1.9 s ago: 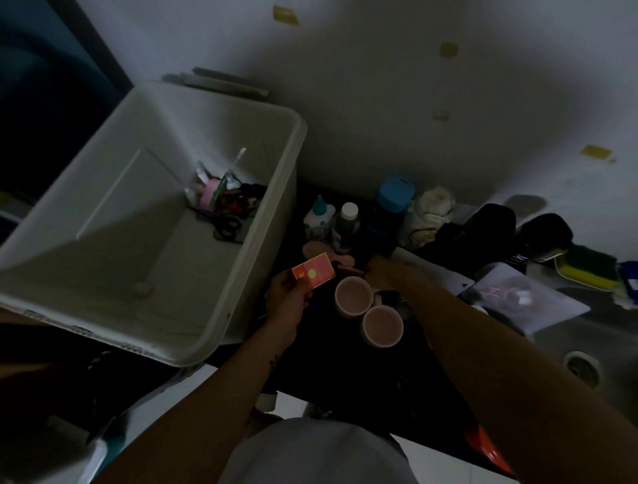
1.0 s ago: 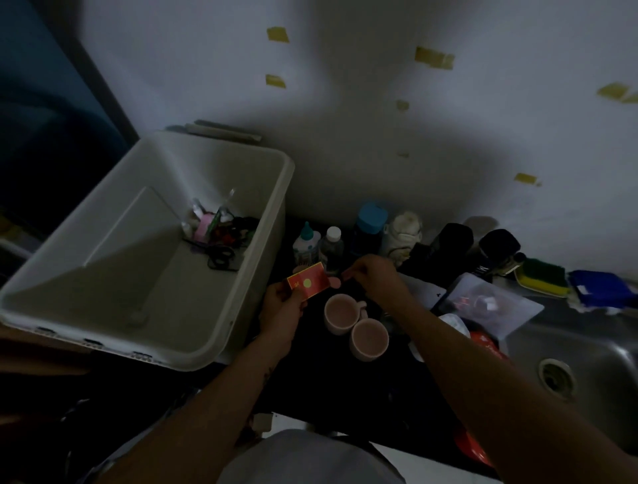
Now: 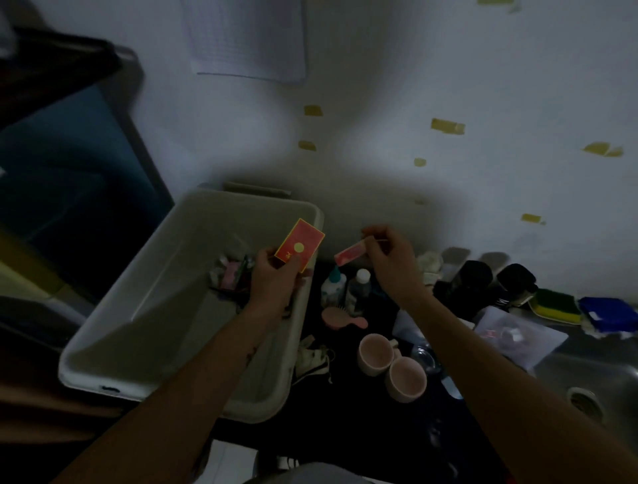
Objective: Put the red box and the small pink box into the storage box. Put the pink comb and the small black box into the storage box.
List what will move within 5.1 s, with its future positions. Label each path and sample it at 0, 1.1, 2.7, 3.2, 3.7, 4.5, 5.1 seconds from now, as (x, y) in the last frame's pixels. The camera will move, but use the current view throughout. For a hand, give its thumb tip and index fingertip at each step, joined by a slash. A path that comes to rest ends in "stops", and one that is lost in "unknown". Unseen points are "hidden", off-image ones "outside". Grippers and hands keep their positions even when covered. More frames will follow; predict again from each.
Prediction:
red box: (300, 245) (234, 297) hidden hidden hidden (205, 308) (205, 308)
small pink box: (352, 252) (258, 284) hidden hidden hidden (222, 311) (222, 311)
left hand: (301, 258)/(289, 253) (224, 295)/(224, 297) unknown
right hand: (371, 239)/(364, 234) (254, 283)/(260, 277) unknown

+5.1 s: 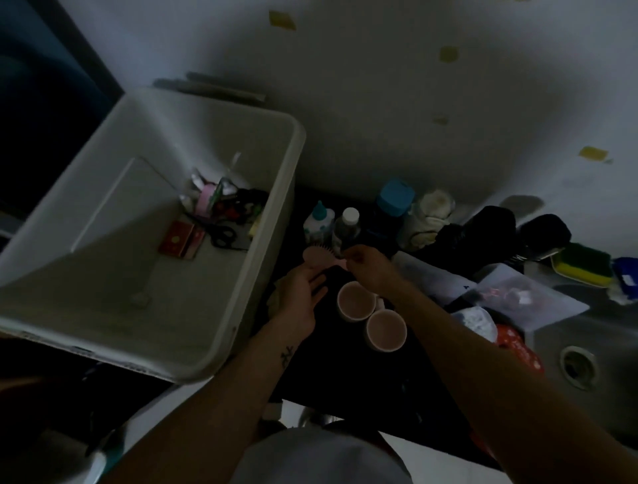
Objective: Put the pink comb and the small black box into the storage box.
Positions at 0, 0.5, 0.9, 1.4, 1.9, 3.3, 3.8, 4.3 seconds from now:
pink comb: (322, 258) (320, 257) (324, 257) (324, 259) (324, 267) (309, 313) (308, 313) (304, 307)
small black box: hidden hidden hidden hidden hidden (298, 279) (291, 281) (309, 260)
right hand: (349, 264)/(344, 258) (343, 275)/(335, 278) (342, 278)/(336, 269) (340, 280)/(340, 281) (342, 277)/(338, 274) (300, 287)/(292, 278) (293, 288)/(296, 285) (310, 263)/(309, 260)

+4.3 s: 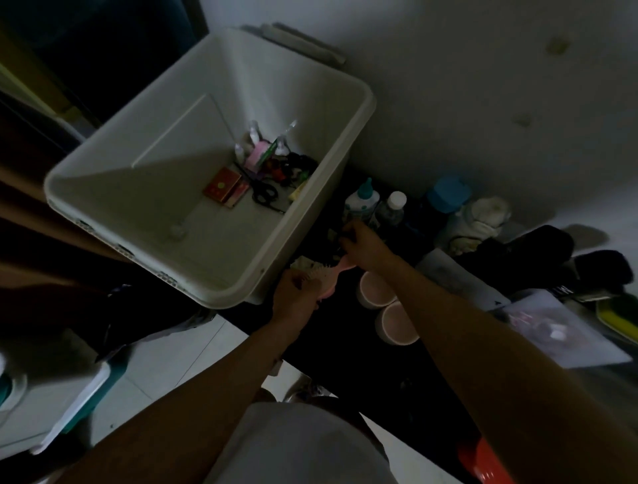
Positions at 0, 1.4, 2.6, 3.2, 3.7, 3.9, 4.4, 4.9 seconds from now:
pink comb: (327, 278) (422, 315) (373, 209) (287, 112) (242, 138) (242, 155) (267, 174) (282, 179)
small black box: (343, 236) (501, 336) (430, 266) (320, 136) (263, 138) (262, 150) (297, 174) (305, 172)
left hand: (315, 284)/(313, 280) (417, 307)/(411, 302) (356, 194)/(344, 187) (268, 96)/(253, 96) (219, 130)/(215, 125) (223, 144)/(218, 140) (242, 164)/(246, 157) (267, 166)/(269, 163)
right hand: (343, 239)/(343, 235) (515, 340)/(505, 332) (465, 243)/(434, 262) (340, 110)/(320, 120) (283, 116)/(258, 121) (270, 147)/(259, 142) (283, 176)/(288, 178) (294, 166)/(311, 166)

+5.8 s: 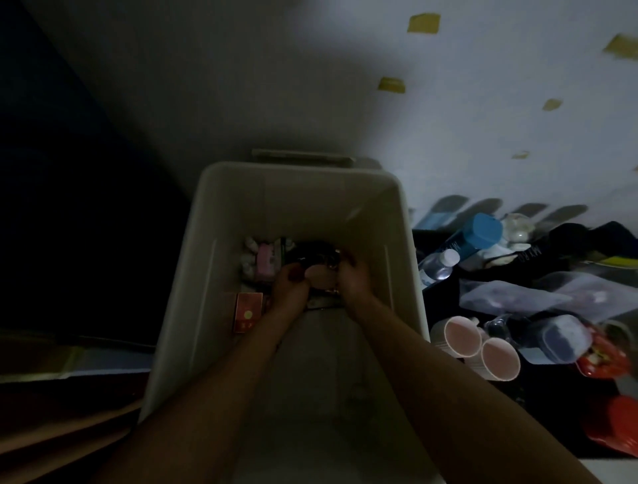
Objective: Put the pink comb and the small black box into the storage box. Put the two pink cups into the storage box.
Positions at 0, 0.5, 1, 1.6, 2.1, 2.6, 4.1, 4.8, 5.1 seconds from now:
pink cup: (459, 337) (459, 337) (459, 337) (459, 337) (462, 336) (455, 334) (451, 252) (285, 304) (282, 322)
pink cup: (495, 359) (495, 359) (495, 359) (495, 359) (502, 360) (484, 353) (520, 252) (339, 286) (326, 310)
left hand: (313, 270)/(315, 269) (312, 282)/(307, 262) (399, 275)/(407, 249) (533, 328)/(545, 307) (482, 359)/(470, 338) (495, 356)/(476, 342) (488, 294)/(455, 290) (321, 321)/(293, 310) (315, 333)/(296, 326)
right hand: (339, 259)/(334, 249) (348, 276)/(349, 254) (465, 306)/(466, 274) (569, 355)/(566, 332) (535, 371)/(530, 359) (507, 377)/(498, 368) (521, 303)/(525, 287) (328, 315)/(328, 312) (315, 328)/(315, 310)

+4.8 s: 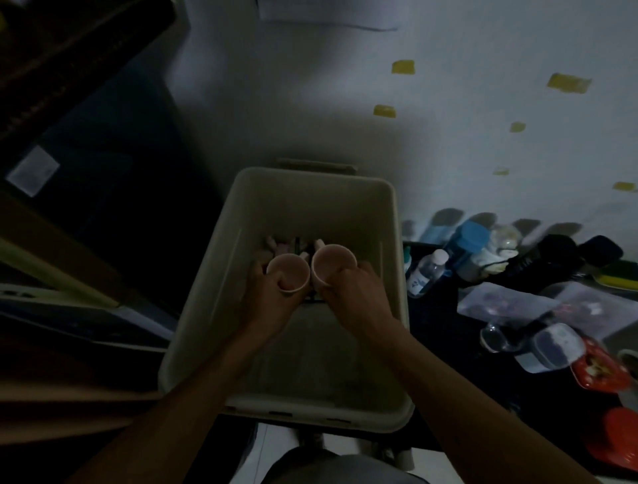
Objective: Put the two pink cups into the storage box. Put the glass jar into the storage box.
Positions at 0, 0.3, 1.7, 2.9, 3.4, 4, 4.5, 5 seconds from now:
pink cup: (288, 273) (286, 294) (299, 311) (312, 310) stops
pink cup: (334, 265) (325, 292) (333, 309) (345, 307) stops
left hand: (314, 286)/(294, 280) (311, 302)/(297, 296) (325, 321)/(303, 308) (318, 326)/(305, 308) (321, 303)/(313, 299) (371, 264)/(374, 244) (501, 296)/(504, 273) (519, 356)/(515, 334)
right hand: (321, 282)/(323, 282) (313, 301)/(315, 289) (333, 316)/(336, 314) (334, 311)/(340, 297) (334, 305)/(334, 308) (385, 258)/(389, 246) (513, 307)/(510, 289) (533, 370)/(525, 362)

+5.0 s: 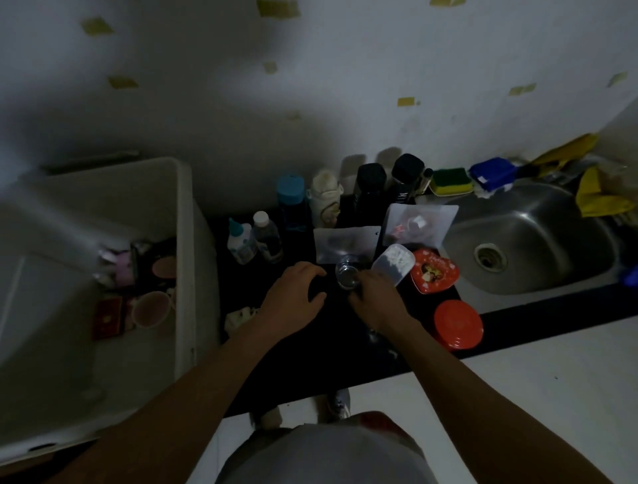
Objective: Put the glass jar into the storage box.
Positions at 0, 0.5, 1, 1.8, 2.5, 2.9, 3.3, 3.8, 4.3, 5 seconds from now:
glass jar: (348, 274) (346, 273) (327, 275) (207, 215) (64, 283) (62, 296) (83, 299) (81, 292) (70, 297) (59, 305)
left hand: (326, 291)/(325, 271) (328, 309)/(323, 292) (313, 297)/(298, 267) (221, 228)/(183, 182) (84, 296)/(44, 270) (74, 297)/(67, 283) (91, 312)/(94, 295) (94, 295)/(104, 290) (80, 291)/(99, 300) (74, 287)/(74, 266)
right hand: (354, 297)/(352, 291) (350, 285)/(347, 281) (345, 285)/(338, 280) (226, 231)/(222, 227) (63, 298)/(64, 286) (71, 307)/(73, 305) (86, 314)/(92, 305) (87, 301)/(85, 287) (88, 303)/(82, 289) (83, 286)/(77, 262)

